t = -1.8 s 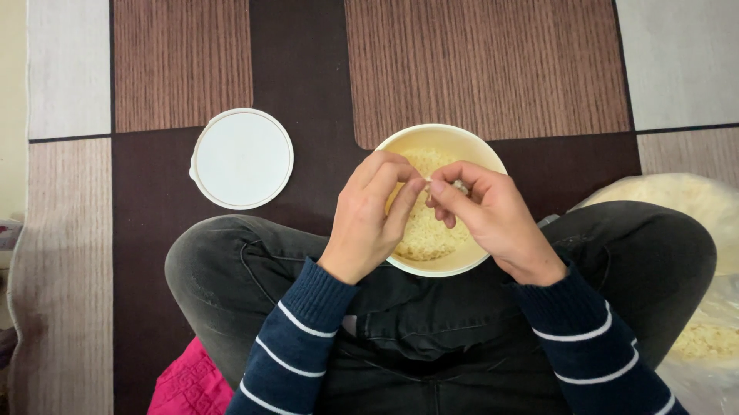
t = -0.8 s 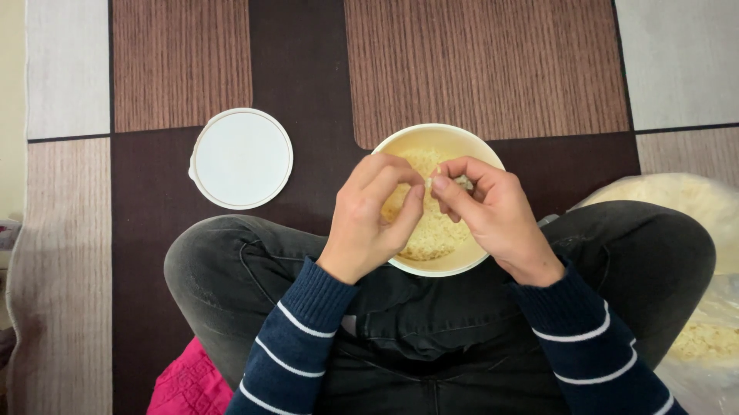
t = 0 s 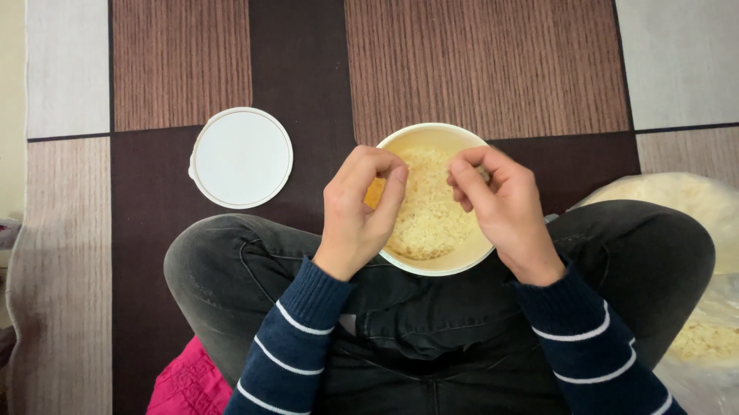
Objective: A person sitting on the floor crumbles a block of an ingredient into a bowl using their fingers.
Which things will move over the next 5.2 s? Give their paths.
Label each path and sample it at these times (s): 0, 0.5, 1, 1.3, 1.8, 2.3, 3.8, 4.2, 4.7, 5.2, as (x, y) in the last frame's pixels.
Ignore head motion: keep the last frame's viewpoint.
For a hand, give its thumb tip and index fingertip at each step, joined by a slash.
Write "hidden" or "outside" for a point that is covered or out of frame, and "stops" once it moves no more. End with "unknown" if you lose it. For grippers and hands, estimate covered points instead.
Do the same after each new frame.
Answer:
clump of pale crumbly food: (484, 175) (462, 183) (460, 185) (458, 186) (470, 182) (438, 197) (449, 191) (437, 184) (464, 182) (471, 177)
left hand: (400, 167)/(405, 173) (419, 184)/(421, 189) (420, 184)/(422, 185) (418, 185)/(421, 188) (404, 173)/(406, 177) (423, 188)/(426, 181) (422, 179)/(417, 169) (418, 178)/(423, 174) (413, 174)/(410, 178) (412, 177)/(414, 181)
right hand: (454, 163)/(448, 174) (433, 184)/(433, 182) (430, 187)/(432, 185) (429, 190)/(431, 190) (441, 180)/(438, 183) (450, 180)/(435, 149) (464, 158)/(433, 152) (436, 189)/(429, 152) (441, 176)/(435, 180) (447, 172)/(440, 176)

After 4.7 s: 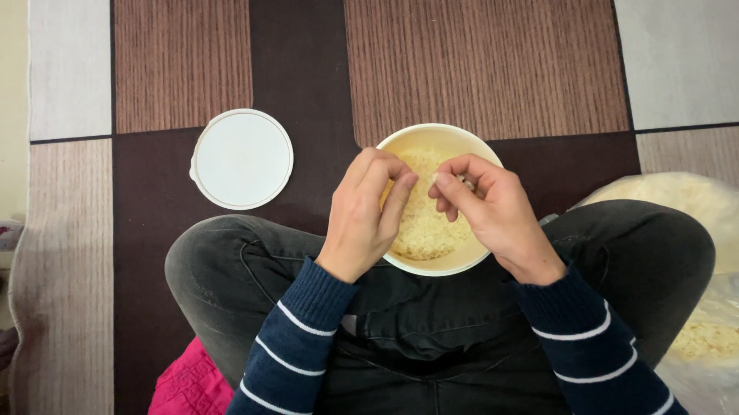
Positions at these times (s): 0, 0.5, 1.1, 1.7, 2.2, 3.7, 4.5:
left hand: (413, 174)/(410, 179) (412, 178)/(414, 181) (407, 175)/(411, 179) (411, 178)/(414, 182) (421, 190)/(420, 196) (419, 185)/(425, 183) (419, 189)/(421, 191)

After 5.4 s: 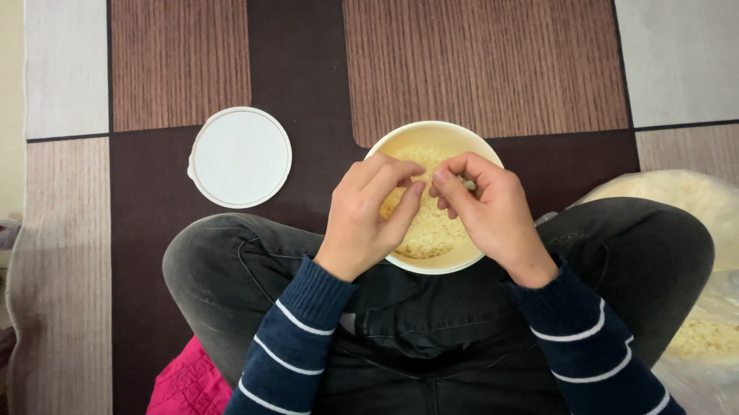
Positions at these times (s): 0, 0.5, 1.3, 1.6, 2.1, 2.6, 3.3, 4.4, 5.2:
clump of pale crumbly food: (468, 183) (465, 184) (461, 186) (466, 184) (460, 185) (466, 180) (452, 186) (459, 184) (454, 189)
left hand: (419, 184)/(423, 175) (411, 177)/(413, 178) (422, 185)/(419, 190) (417, 185)/(419, 185) (419, 183)/(419, 187) (403, 177)/(405, 184) (414, 181)/(414, 184) (401, 176)/(406, 178) (417, 191)/(419, 192)
right hand: (437, 174)/(433, 183) (469, 151)/(457, 162) (432, 178)/(430, 188) (439, 172)/(431, 184) (431, 182)/(430, 182) (441, 174)/(437, 179) (427, 188)/(423, 187) (425, 183)/(422, 177) (426, 187)/(427, 190)

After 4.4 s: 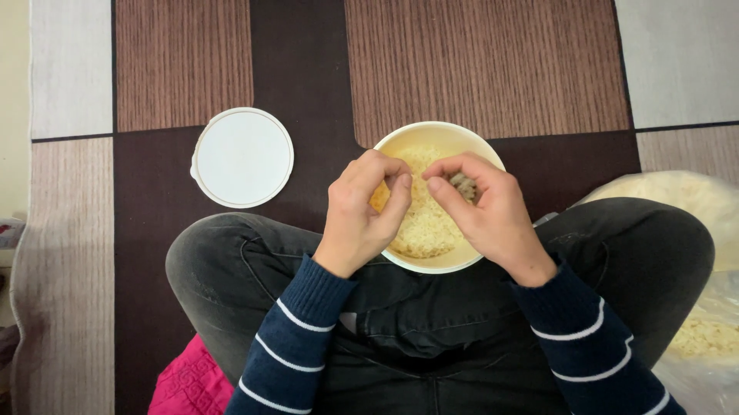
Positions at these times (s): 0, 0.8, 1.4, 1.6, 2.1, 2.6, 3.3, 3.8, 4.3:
clump of pale crumbly food: (463, 184) (458, 189) hidden hidden hidden (494, 171) (444, 181) stops
left hand: (404, 176)/(410, 178) (420, 191)/(422, 193) (447, 182)/(440, 171) unknown
right hand: (428, 184)/(426, 178) (429, 187)/(430, 191) (474, 173)/(478, 163) unknown

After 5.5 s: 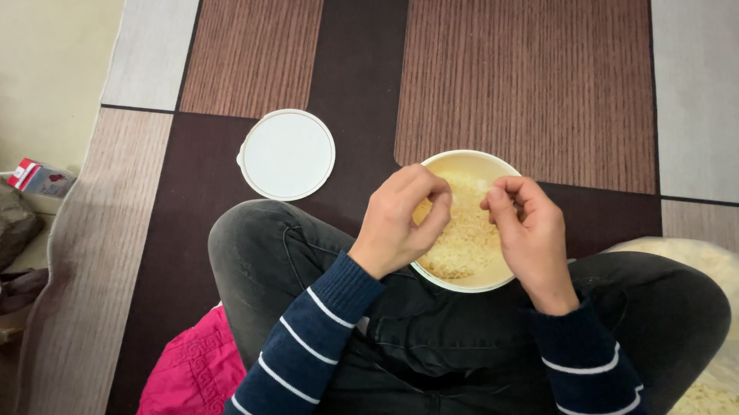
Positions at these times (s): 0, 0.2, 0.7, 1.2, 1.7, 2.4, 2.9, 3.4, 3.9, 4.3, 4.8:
clump of pale crumbly food: (499, 212) (504, 211) (465, 196) (484, 202) (503, 208) (479, 197) (480, 206) (482, 215) (466, 212) (464, 207) hidden
left hand: (449, 194)/(448, 196) (456, 200)/(458, 190) (455, 200)/(454, 198) (449, 197)/(449, 199) (457, 203)/(455, 199) (448, 197)/(448, 193) (452, 200)/(456, 197) (474, 223)/(472, 199) (461, 203)/(461, 203) (461, 200)/(455, 206) (466, 212)/(469, 207)
right hand: (494, 190)/(487, 196) (479, 199)/(474, 200) (468, 205)/(462, 196) (491, 192)/(485, 199) (478, 200)/(476, 197) (486, 194)/(477, 194) (475, 200)/(463, 205) (514, 183)/(475, 172) (470, 212)/(462, 194) (472, 209)/(465, 193) (469, 220)/(468, 190)

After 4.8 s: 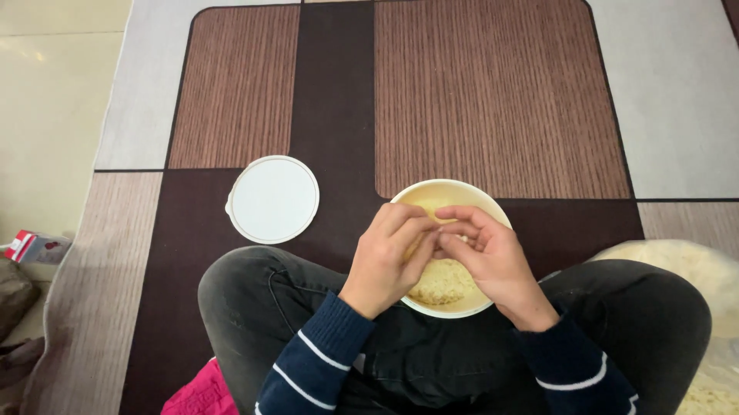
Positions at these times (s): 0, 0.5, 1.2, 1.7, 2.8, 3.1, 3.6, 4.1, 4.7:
clump of pale crumbly food: hidden hidden (478, 227) (452, 236) (440, 225) (440, 228) (437, 224) (436, 226) (438, 220)
right hand: (443, 239)/(438, 211) (443, 232)/(441, 224) (480, 203)/(472, 207) (483, 205)/(447, 203) (444, 228)/(440, 216) (445, 227)/(442, 224) (439, 231)/(437, 227) (437, 230)/(435, 229) (446, 225)/(443, 223)

